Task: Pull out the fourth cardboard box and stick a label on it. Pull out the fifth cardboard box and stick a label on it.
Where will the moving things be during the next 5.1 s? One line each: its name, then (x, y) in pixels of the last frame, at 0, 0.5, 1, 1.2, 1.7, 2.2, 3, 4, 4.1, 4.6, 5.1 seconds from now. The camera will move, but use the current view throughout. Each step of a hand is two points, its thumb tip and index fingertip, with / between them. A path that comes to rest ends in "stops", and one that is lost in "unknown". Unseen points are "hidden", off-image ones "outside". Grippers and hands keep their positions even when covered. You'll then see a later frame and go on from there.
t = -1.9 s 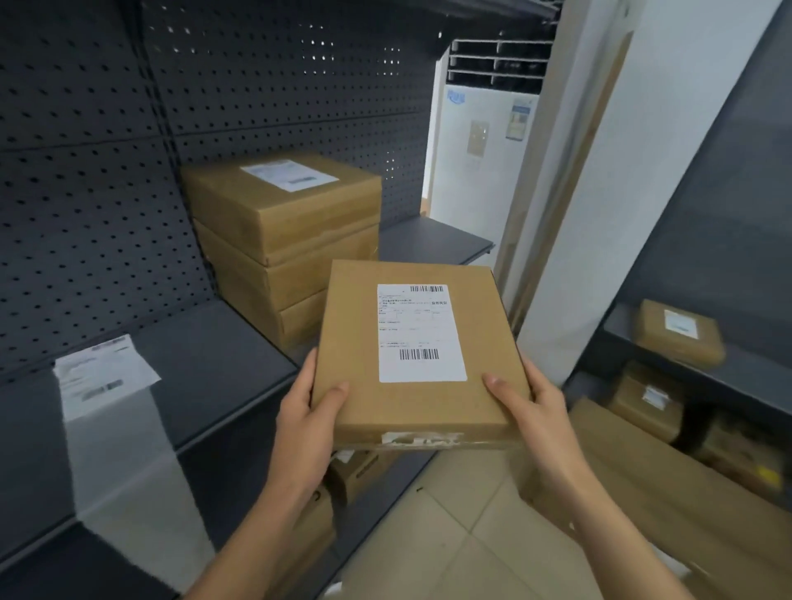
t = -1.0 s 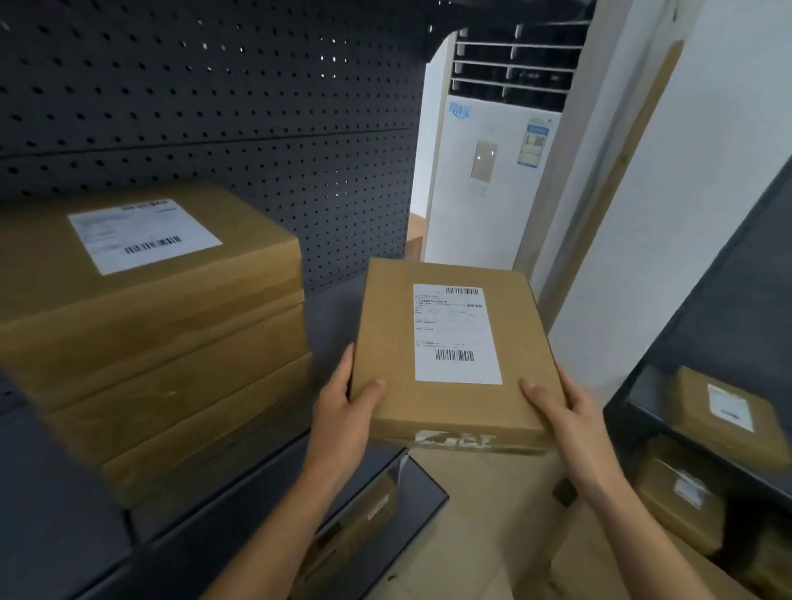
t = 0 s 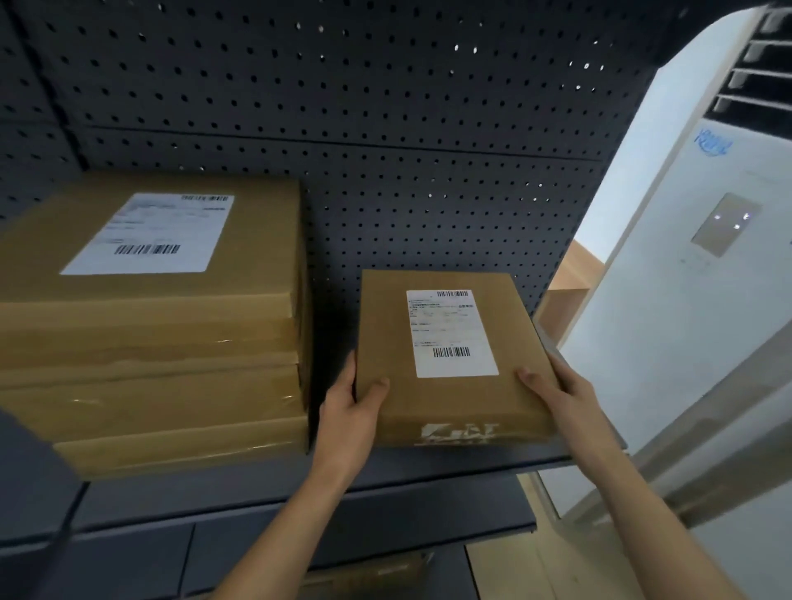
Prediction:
cardboard box with torn white sticker marks: (453, 354) (422, 357) (410, 363) (409, 362) (410, 347) stops
left hand: (381, 377)/(378, 343) (386, 374)/(364, 342) (381, 380)/(369, 354) (386, 374)/(369, 352) (346, 405)/(336, 382) outside unknown
right hand: (522, 363)/(527, 343) (507, 357)/(505, 339) (502, 361)/(500, 345) (503, 359)/(500, 347) (446, 371)/(431, 352) outside unknown

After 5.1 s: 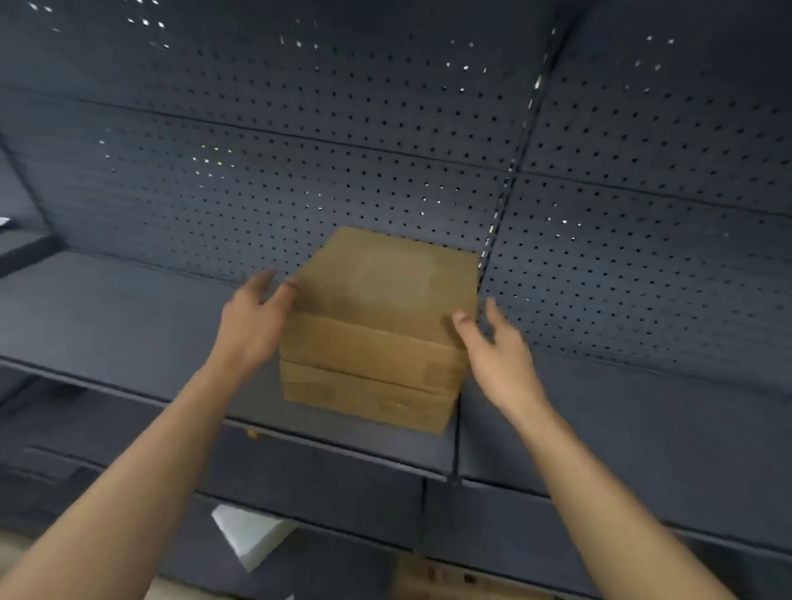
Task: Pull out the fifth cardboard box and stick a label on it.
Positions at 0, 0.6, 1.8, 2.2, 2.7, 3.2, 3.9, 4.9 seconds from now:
plain flat cardboard box: (381, 303) (399, 307) (721, 422) (707, 411) (697, 412) (711, 417) (720, 419) (720, 419)
left hand: (293, 279)/(277, 268) (327, 286)/(337, 289) (681, 423)/(683, 404) (672, 410)/(660, 391) (674, 412)/(659, 396) (690, 413)/(666, 373) outside outside
right hand: (457, 307)/(490, 292) (468, 319)/(471, 312) outside outside outside outside outside outside

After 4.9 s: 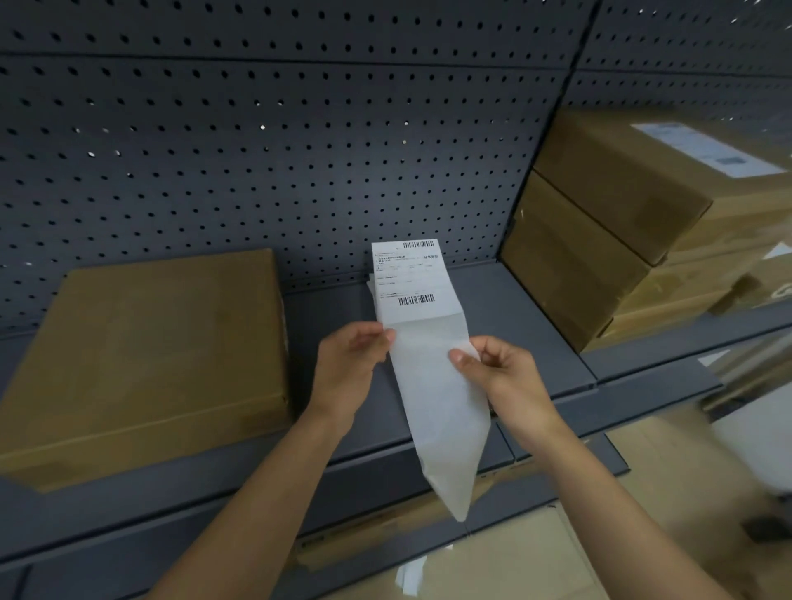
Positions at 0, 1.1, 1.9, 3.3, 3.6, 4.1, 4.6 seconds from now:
long strip of label backing paper: (433, 377) (404, 416) (406, 414) (428, 377) stops
white barcode shipping label: (413, 280) (422, 293) (454, 304) (403, 319) (379, 304) (299, 279) (188, 302)
left hand: (391, 334)/(391, 333) (417, 361)/(426, 355) (367, 399)/(368, 407) (365, 389)/(363, 421) (304, 311)/(351, 337) (237, 309)/(260, 308) (85, 291)/(112, 292)
right hand: (454, 354)/(450, 356) (430, 357)/(422, 351) (507, 262)/(495, 267) (458, 261)/(446, 268) (407, 263)/(401, 262) (286, 320)/(286, 322) (254, 293)/(248, 287)

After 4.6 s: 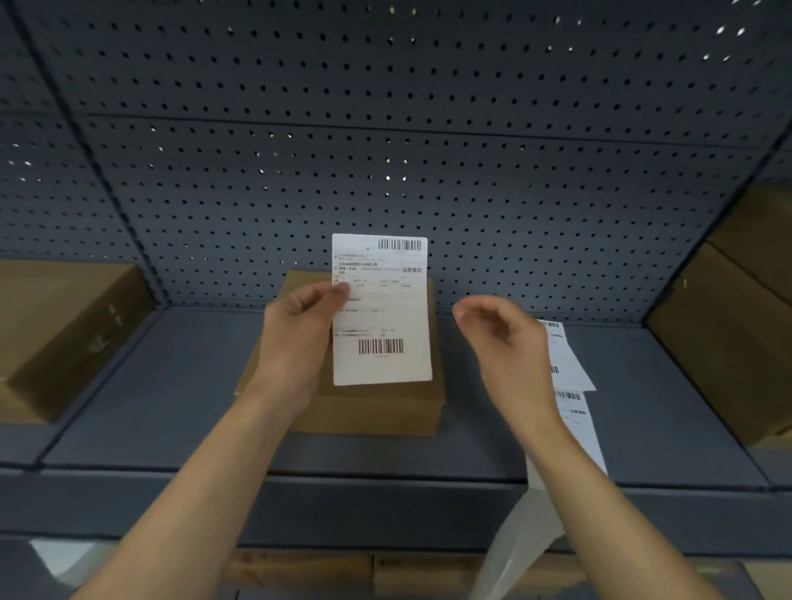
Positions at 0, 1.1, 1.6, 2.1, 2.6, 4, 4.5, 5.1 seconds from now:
white barcode shipping label: (381, 309) (325, 291) (332, 306) (333, 310) (333, 310) (337, 323) (345, 324) (347, 325)
left hand: (344, 289)/(358, 292) (306, 306)/(287, 264) (320, 329)/(308, 268) (327, 353)/(323, 277) (329, 353)/(319, 277) (326, 336)/(291, 291) (330, 308)/(296, 286) (328, 288)/(291, 275)
right hand: (456, 312)/(453, 307) (374, 303)/(372, 306) (367, 335)/(380, 322) (367, 346)/(379, 325) (365, 349)/(376, 328) (370, 335)/(399, 300) (376, 307)/(405, 291) (383, 286)/(401, 298)

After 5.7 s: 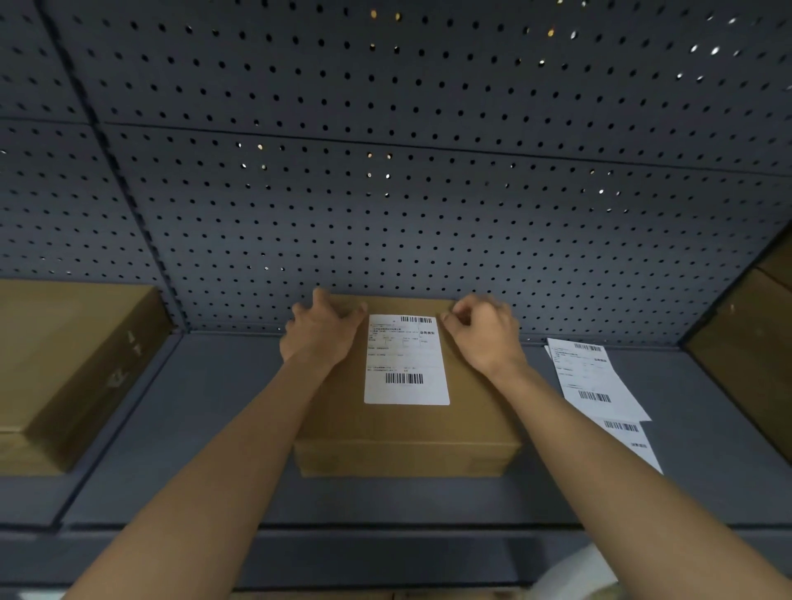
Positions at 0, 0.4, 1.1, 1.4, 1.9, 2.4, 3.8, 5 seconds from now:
left hand: (366, 303)/(329, 299) (344, 348)/(325, 356) (339, 345)/(334, 362) (339, 343)/(333, 360) (339, 346)/(333, 361) (337, 345)/(335, 366) (332, 344)/(337, 367) (330, 350)/(321, 346)
right hand: (444, 313)/(452, 318) (431, 441)/(414, 389) (397, 355)/(403, 309) (390, 396)/(393, 329) (374, 421)/(368, 347) (357, 380)/(370, 318) (365, 495)/(349, 390) (466, 382)/(460, 343)

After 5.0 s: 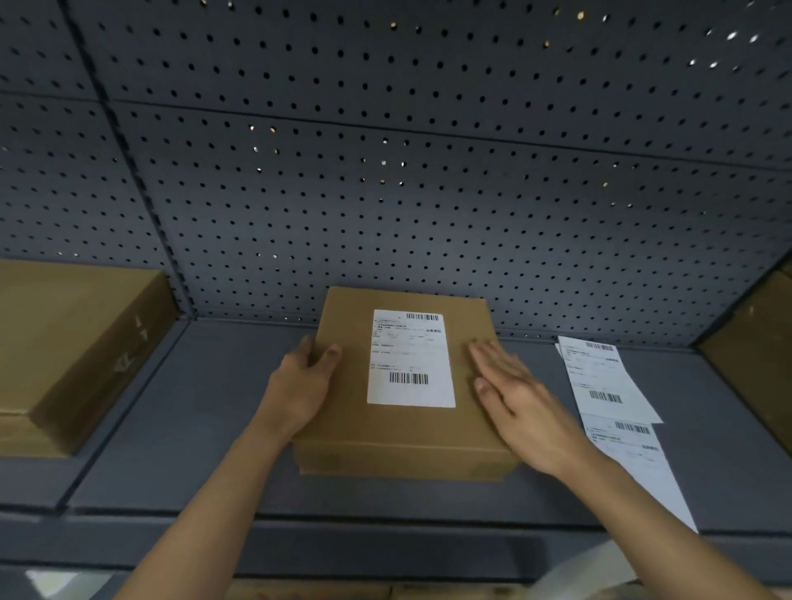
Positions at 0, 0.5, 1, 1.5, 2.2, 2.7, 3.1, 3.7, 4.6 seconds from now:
plain flat cardboard box: (406, 381) (419, 391) (469, 411) (582, 480) outside hidden hidden outside outside
white barcode shipping label: (411, 358) (423, 365) (483, 389) (612, 463) outside hidden outside outside outside
left hand: (337, 341)/(328, 337) (333, 401)/(342, 380) (374, 425)/(387, 405) (449, 477)/(437, 418) outside outside outside outside outside
right hand: (476, 378)/(470, 338) (509, 407)/(501, 387) (551, 413)/(535, 390) (697, 503)/(680, 454) outside unknown

